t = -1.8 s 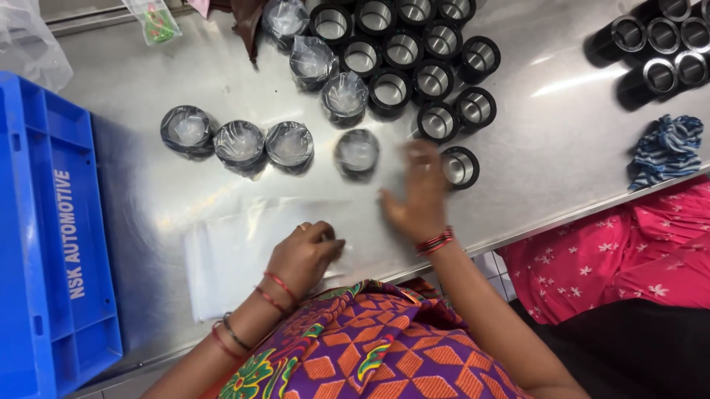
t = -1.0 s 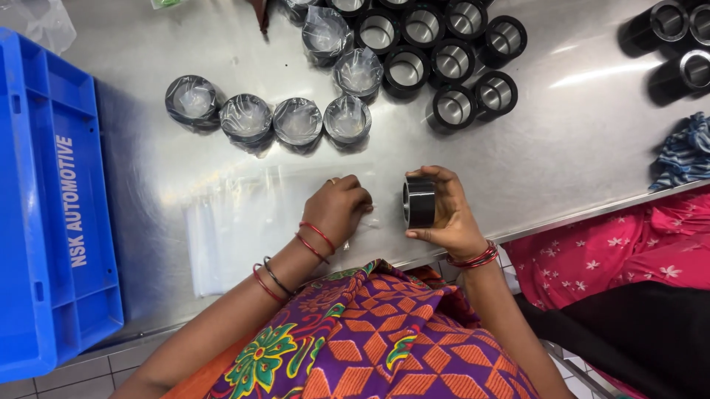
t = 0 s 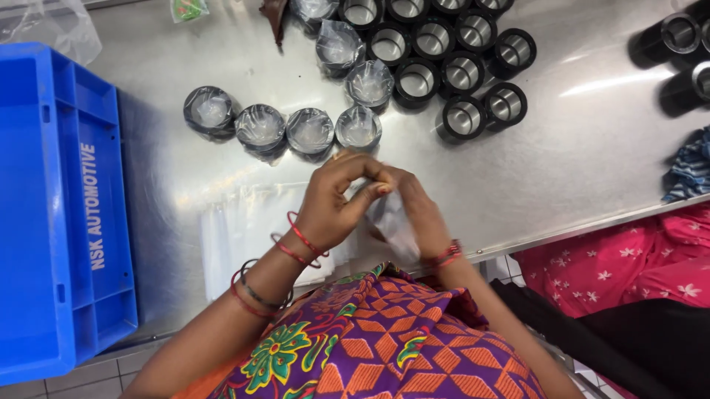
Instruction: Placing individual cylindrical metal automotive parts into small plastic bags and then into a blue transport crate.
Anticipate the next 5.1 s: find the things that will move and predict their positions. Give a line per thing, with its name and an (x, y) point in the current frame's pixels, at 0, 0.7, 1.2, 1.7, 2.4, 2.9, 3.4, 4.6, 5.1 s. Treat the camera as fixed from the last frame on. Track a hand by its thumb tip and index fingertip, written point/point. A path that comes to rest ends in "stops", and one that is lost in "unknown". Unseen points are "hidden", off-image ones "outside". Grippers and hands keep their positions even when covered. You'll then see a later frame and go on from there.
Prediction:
black metal cylinder: (383, 205) (395, 196) (398, 150) stops
black metal cylinder: (463, 119) (463, 119) (465, 116) (441, 196) (423, 217) (369, 202) (380, 208) (438, 125) (438, 125)
black metal cylinder: (504, 105) (504, 105) (504, 105) (504, 105) (504, 105) (504, 105) (504, 105) (468, 185) (427, 209)
small clear plastic bag: (393, 225) (398, 196) hidden hidden hidden hidden hidden hidden hidden
small clear plastic bag: hidden hidden hidden (367, 224) (377, 209) (386, 221) (383, 219) hidden hidden
left hand: (388, 192)/(385, 189) (386, 202)/(384, 184) (362, 238)/(364, 235) (370, 219)/(366, 217) (371, 212)/(369, 206) (391, 207)/(385, 202) (374, 218)/(375, 200) (366, 220)/(366, 211) (362, 212)/(362, 213)
right hand: (372, 234)/(381, 172) (390, 213)/(400, 190) (438, 134)/(477, 91) (432, 223)/(445, 173) (427, 240)/(423, 185) (394, 239)/(390, 191) (388, 219)/(394, 197) (450, 208)/(471, 160) (417, 241)/(427, 181)

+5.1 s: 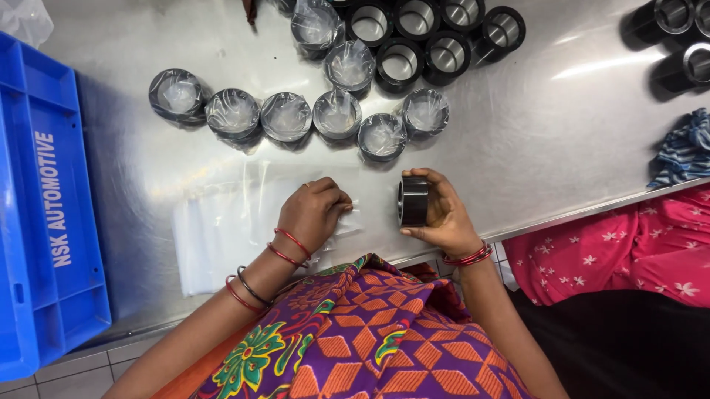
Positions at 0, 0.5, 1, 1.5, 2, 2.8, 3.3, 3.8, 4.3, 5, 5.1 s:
black metal cylinder: (415, 202) (404, 212) (349, 209) (370, 210) (385, 204) (431, 155) stops
black metal cylinder: (447, 57) (447, 57) (447, 57) (447, 57) (447, 57) (455, 55) (466, 201) (363, 209) (360, 202) (347, 97) (332, 91)
small clear plastic bag: (348, 218) (359, 213) (372, 216) (376, 225) (387, 206) hidden hidden hidden hidden hidden hidden
small clear plastic bag: hidden hidden hidden hidden hidden hidden (353, 218) (380, 227) (367, 219) hidden hidden
left hand: (347, 205)/(347, 206) (350, 210)/(348, 204) (364, 215)/(365, 211) (356, 224)/(357, 196) (373, 214)/(374, 192) (357, 225)/(357, 217) (352, 210)/(352, 206) (374, 216)/(370, 211) (351, 221)/(348, 188) (223, 128)/(207, 70) (204, 116)/(198, 54)
right hand: (404, 235)/(414, 172) (401, 247)/(400, 183) (398, 225)/(390, 195) (380, 207)/(390, 195) (378, 218)/(393, 197) (438, 72)/(475, 31) (451, 225)/(474, 180) (397, 237)/(393, 198) (359, 210)/(369, 195) (354, 116)/(350, 94) (348, 124)/(338, 98)

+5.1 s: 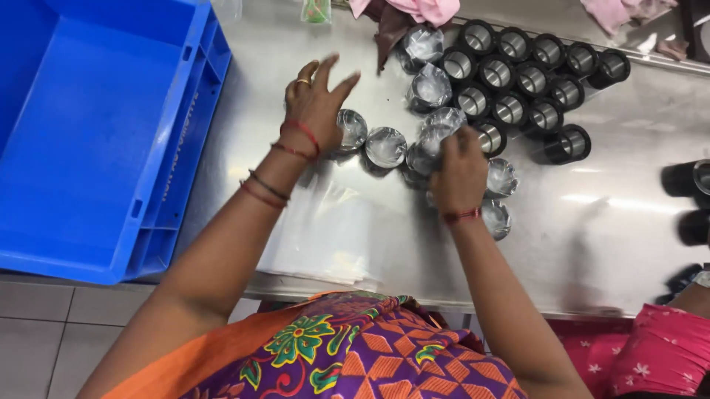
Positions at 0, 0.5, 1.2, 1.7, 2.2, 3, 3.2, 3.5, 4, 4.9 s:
black metal cylinder in clear bag: (302, 103) (300, 99) (348, 119) (334, 144) (313, 162) outside (72, 180) (79, 213) hidden hidden
black metal cylinder in clear bag: (349, 131) (349, 131) (344, 149) (340, 163) (341, 159) (23, 178) (98, 176) (101, 207) hidden hidden
black metal cylinder in clear bag: (419, 164) (420, 163) (418, 163) (406, 167) (383, 165) (88, 182) (152, 180) (145, 215) hidden hidden
black metal cylinder: (456, 193) (456, 193) (456, 193) (456, 193) (456, 193) (456, 193) (456, 193) (456, 193) (456, 193) (445, 182)
black metal cylinder: (495, 219) (495, 219) (495, 219) (495, 219) (495, 219) hidden hidden hidden hidden (465, 184)
black metal cylinder: (436, 142) (424, 147) (426, 151) (418, 159) (412, 161) (110, 176) (173, 175) (169, 213) hidden hidden
left hand: (333, 125)/(355, 80) (310, 125)/(307, 86) (354, 151)/(362, 115) (350, 171)/(346, 124) (344, 181)/(324, 145) outside/(25, 155) (60, 126)/(100, 143) (118, 174)/(133, 180) (112, 184)/(117, 186) (376, 172)/(394, 136)
right hand: (444, 171)/(448, 149) (403, 170)/(440, 126) (404, 174)/(441, 130) (422, 183)/(426, 140) (391, 200)/(401, 140) (99, 131)/(91, 140) (165, 144)/(154, 140) (137, 178)/(134, 172) (74, 164)/(117, 168) (430, 193)/(469, 161)

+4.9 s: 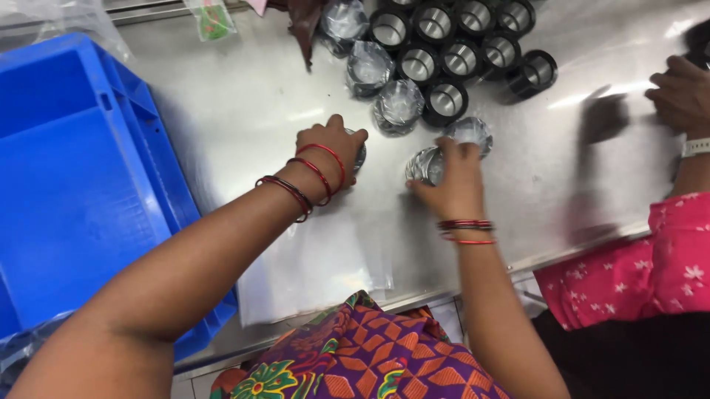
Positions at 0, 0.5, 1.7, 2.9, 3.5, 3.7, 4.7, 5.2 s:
black metal cylinder in clear bag: (353, 152) (336, 145) (91, 355) stops
black metal cylinder in clear bag: (398, 105) (398, 105) (398, 105) (382, 167) (386, 143) (318, 174) hidden hidden
black metal cylinder in clear bag: (368, 68) (368, 68) (368, 68) (362, 78) (354, 109) (272, 164) hidden hidden
black metal cylinder in clear bag: (343, 23) (343, 23) (343, 23) (368, 63) (335, 97) (238, 165) hidden hidden
black metal cylinder: (425, 168) (368, 148) (124, 340) stops
black metal cylinder: (470, 135) (470, 135) (455, 139) (389, 157) (409, 130) (344, 170) hidden hidden
black metal cylinder: (446, 166) (389, 147) (149, 327) stops
left hand: (351, 186)/(357, 141) (337, 186)/(321, 135) (173, 198)/(163, 149) (361, 100)/(345, 49) (352, 120)/(333, 78) (277, 184)/(260, 133) (80, 265)/(80, 246) unknown
right hand: (414, 187)/(442, 141) (367, 172)/(377, 126) (427, 154)/(476, 104) (381, 175)/(379, 137) (378, 155)/(386, 116) (315, 196)/(316, 137) (74, 241)/(117, 235) (81, 270)/(75, 248)

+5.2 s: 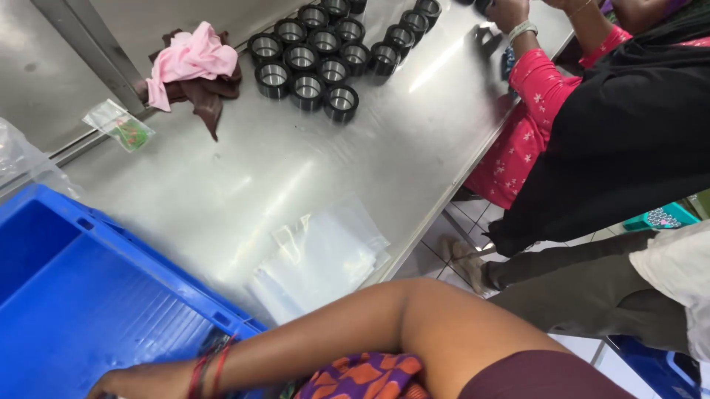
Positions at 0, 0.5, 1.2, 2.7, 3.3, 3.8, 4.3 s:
black metal cylinder: (341, 102) (341, 102) (343, 109) (363, 151) (294, 137) stops
black metal cylinder: (307, 90) (307, 90) (307, 90) (307, 90) (324, 108) (335, 177) (340, 174)
small clear plastic bag: hidden hidden hidden hidden (342, 197) (355, 156) (352, 169)
right hand: outside (351, 178)/(339, 170) (345, 132)/(351, 84) (362, 157)/(360, 143) (334, 127)/(321, 88) (362, 153)/(348, 145) (346, 169)/(338, 152)

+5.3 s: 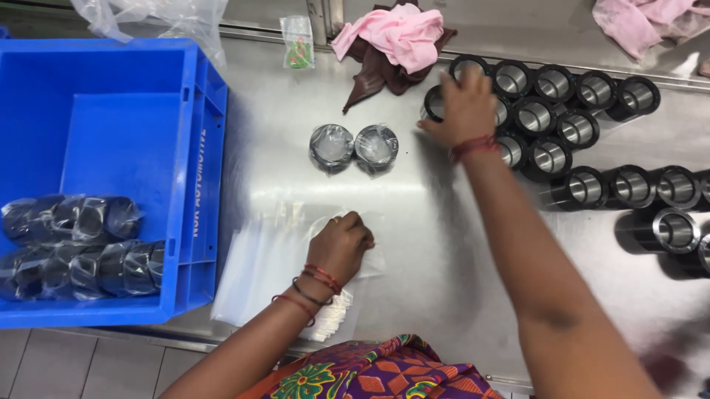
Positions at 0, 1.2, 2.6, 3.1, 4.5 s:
black metal cylinder: (439, 103) (406, 214) (418, 168) stops
black metal cylinder: (508, 151) (508, 151) (508, 151) (495, 177) (417, 251)
small clear plastic bag: (369, 246) (396, 231) hidden hidden hidden
small clear plastic bag: hidden hidden hidden (387, 258) (417, 251)
left hand: (370, 243)/(369, 245) (392, 227)/(392, 225) (370, 294)/(379, 283) (391, 273)/(385, 267) (403, 253)/(404, 239)
right hand: (422, 130)/(439, 80) (393, 240)/(427, 191) (449, 217)/(468, 182) (467, 199)/(505, 161) (414, 278)/(421, 251)

